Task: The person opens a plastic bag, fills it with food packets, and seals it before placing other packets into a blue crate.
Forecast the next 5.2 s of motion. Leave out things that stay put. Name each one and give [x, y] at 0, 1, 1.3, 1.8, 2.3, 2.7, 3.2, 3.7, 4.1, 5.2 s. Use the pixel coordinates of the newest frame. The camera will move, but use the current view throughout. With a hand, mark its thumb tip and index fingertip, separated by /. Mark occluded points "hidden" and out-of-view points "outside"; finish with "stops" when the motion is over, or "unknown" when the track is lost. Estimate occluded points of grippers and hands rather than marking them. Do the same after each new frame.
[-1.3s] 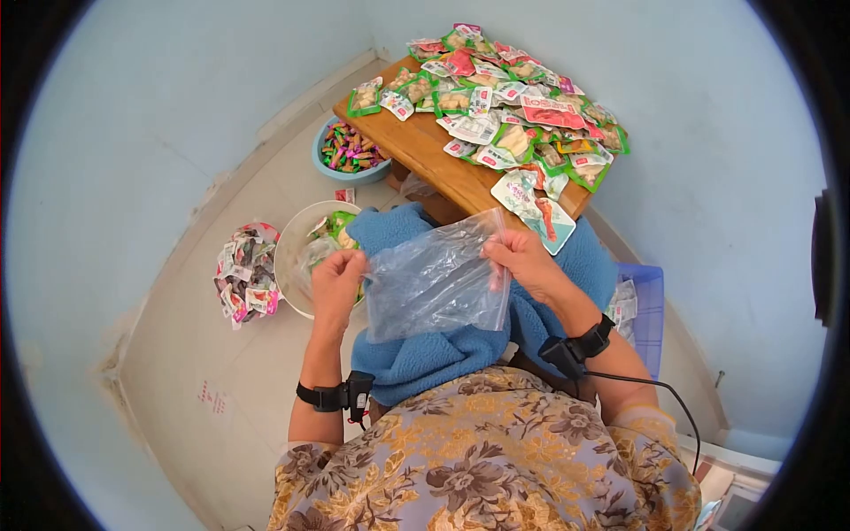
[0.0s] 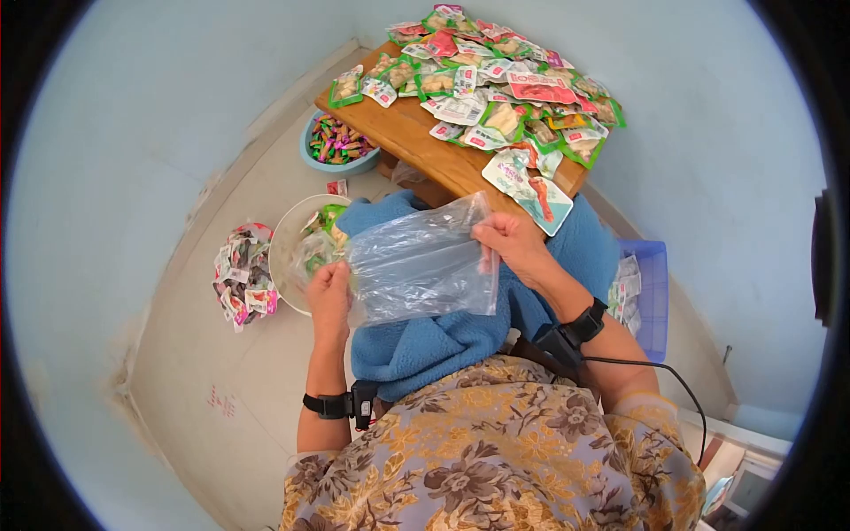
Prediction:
clear plastic zip bag: [422, 263] [403, 242] [394, 245] [400, 249] [401, 241] [412, 238] [415, 245] [424, 249] [418, 244] [399, 238]
left hand: [343, 263]/[349, 271] [476, 261]/[454, 246] [468, 260]/[448, 254] [455, 257]/[449, 256] [436, 254]/[435, 259] [454, 261]/[446, 260] [453, 264]/[451, 268] [418, 256]/[421, 261] [419, 258]/[407, 263] [357, 250]/[356, 217]
right hand: [476, 229]/[473, 238] [454, 227]/[461, 233] [446, 238]/[456, 244] [446, 249]/[454, 250] [455, 243]/[458, 246] [461, 234]/[465, 243] [455, 243]/[457, 254] [472, 229]/[472, 243] [469, 228]/[467, 239] [470, 240]/[468, 238]

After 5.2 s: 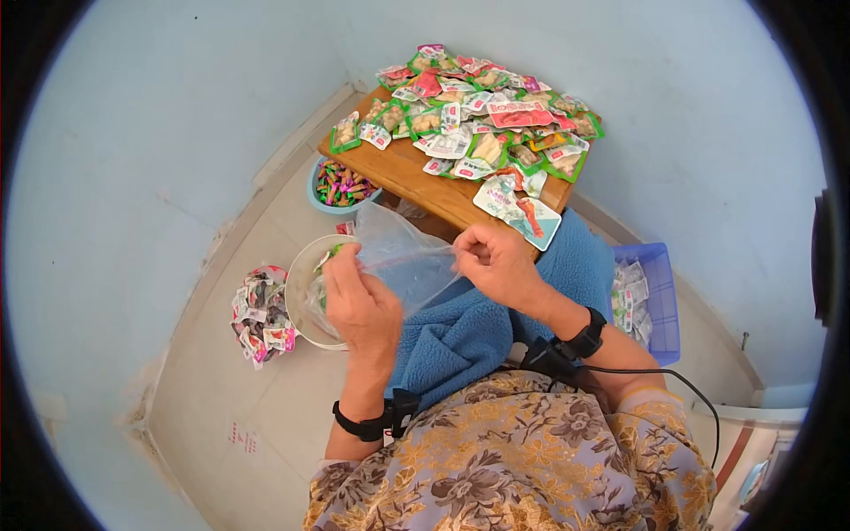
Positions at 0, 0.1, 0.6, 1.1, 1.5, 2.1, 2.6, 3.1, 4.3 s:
clear plastic zip bag: [396, 260] [395, 257] [408, 243] [414, 250] [366, 187] [387, 125] stops
green-edged packet of pale food strips: [483, 154] [483, 154] [483, 154] [483, 154] [483, 154] [483, 154] [490, 167] [490, 169] [493, 174]
left hand: [361, 272]/[357, 243] [358, 271]/[359, 242] [419, 278]/[427, 255] [420, 267]/[425, 256] [338, 187]/[344, 176] [410, 122]/[411, 119] [415, 127]/[413, 120] stops
right hand: [460, 258]/[458, 257] [461, 256]/[461, 256] [451, 250]/[463, 222] [460, 246]/[462, 242] [486, 224]/[487, 215] [482, 166]/[484, 186] [501, 178]/[500, 188] [499, 162]/[509, 151] [502, 188]/[514, 196]

